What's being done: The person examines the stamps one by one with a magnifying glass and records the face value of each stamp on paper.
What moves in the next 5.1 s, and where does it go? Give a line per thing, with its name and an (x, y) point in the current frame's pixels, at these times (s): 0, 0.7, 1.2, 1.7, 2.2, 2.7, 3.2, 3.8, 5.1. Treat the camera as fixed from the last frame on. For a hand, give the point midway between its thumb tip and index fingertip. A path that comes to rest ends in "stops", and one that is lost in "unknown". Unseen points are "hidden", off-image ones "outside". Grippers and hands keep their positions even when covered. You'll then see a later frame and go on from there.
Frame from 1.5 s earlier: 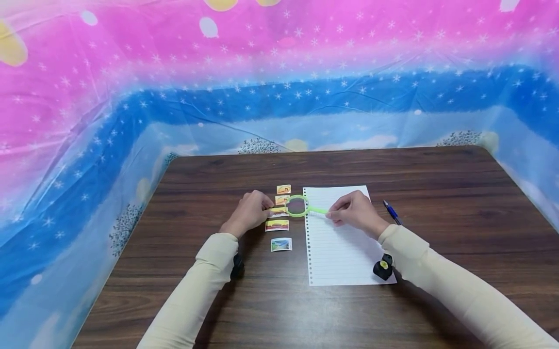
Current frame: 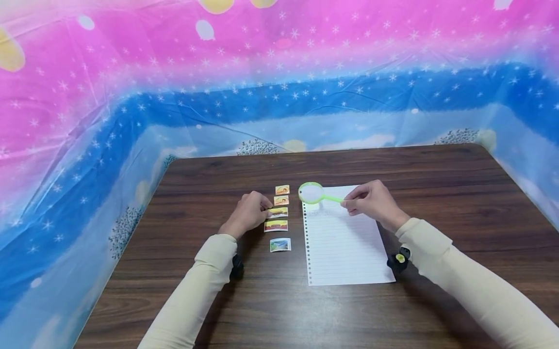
green magnifying glass: (315, 194) (365, 184) (388, 185) (395, 188) stops
blue ballpoint pen: (406, 227) (406, 227) (406, 227) (406, 227) (406, 227) (406, 227) (406, 227) (406, 227) (407, 204)
left hand: (267, 208) (268, 209) (268, 209) (267, 209) (268, 208) (269, 202) (294, 214) (318, 236) unknown
right hand: (335, 202) (381, 195) (403, 196) (408, 200) (407, 205) (410, 203) (401, 205) (385, 221) (390, 207)

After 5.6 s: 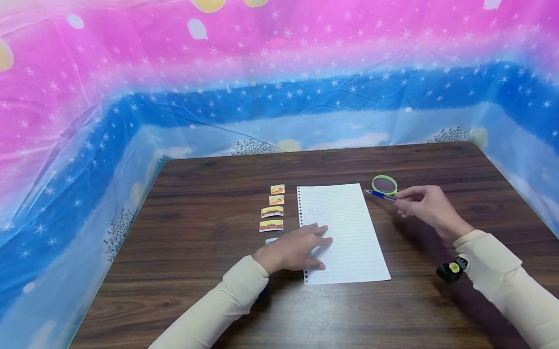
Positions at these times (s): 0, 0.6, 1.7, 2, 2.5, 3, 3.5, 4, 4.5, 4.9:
blue ballpoint pen: (394, 199) (396, 191) (391, 182) (388, 181) (376, 184) (367, 190) (361, 195) stops
right hand: (385, 199) (388, 190) (370, 183) (363, 183) (349, 189) (340, 196) (335, 201) stops

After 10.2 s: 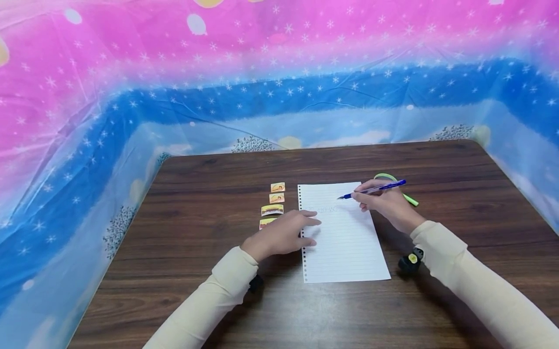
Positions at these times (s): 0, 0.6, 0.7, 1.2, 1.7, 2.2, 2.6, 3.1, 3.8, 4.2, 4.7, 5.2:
blue ballpoint pen: (373, 190) (388, 193) (391, 193) (401, 195) (400, 197) (402, 206) (398, 217) (393, 225) stops
left hand: (311, 230) (286, 201) (283, 199) (269, 194) stops
right hand: (345, 193) (363, 193) (366, 193) (379, 195) (386, 197) (392, 205) (390, 216) (383, 225) (386, 217) (397, 202) stops

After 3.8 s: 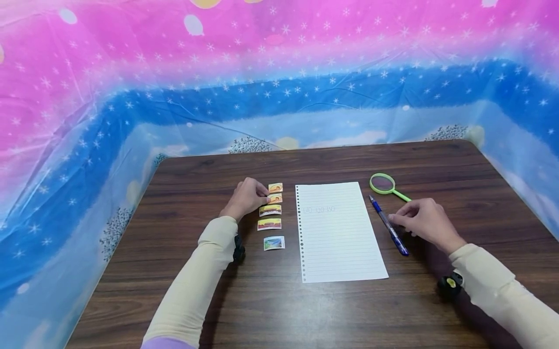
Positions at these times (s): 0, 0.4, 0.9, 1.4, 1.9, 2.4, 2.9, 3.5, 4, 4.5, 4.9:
green magnifying glass: (386, 185) (386, 185) (386, 186) (385, 183) (363, 180) (327, 187) (297, 196) (287, 195) (287, 195) (302, 190) (330, 186)
right hand: (383, 216) (394, 202) (395, 201) (394, 200) (375, 195) (343, 198) (314, 204) (304, 204) (303, 203) (319, 200) (345, 197)

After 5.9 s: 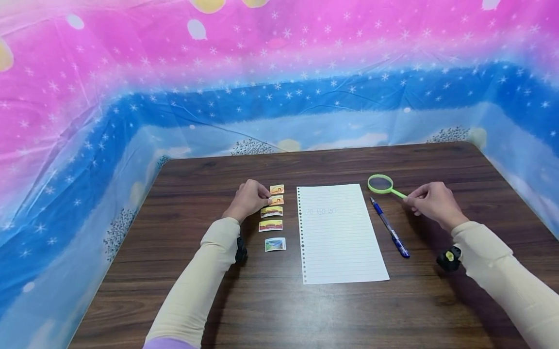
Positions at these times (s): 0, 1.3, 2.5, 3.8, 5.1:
blue ballpoint pen: (390, 227) (390, 227) (389, 226) (392, 201) (395, 191)
left hand: (267, 198) (288, 208) (321, 250) stops
right hand: (395, 199) (393, 202) (377, 225) (384, 202) (382, 188)

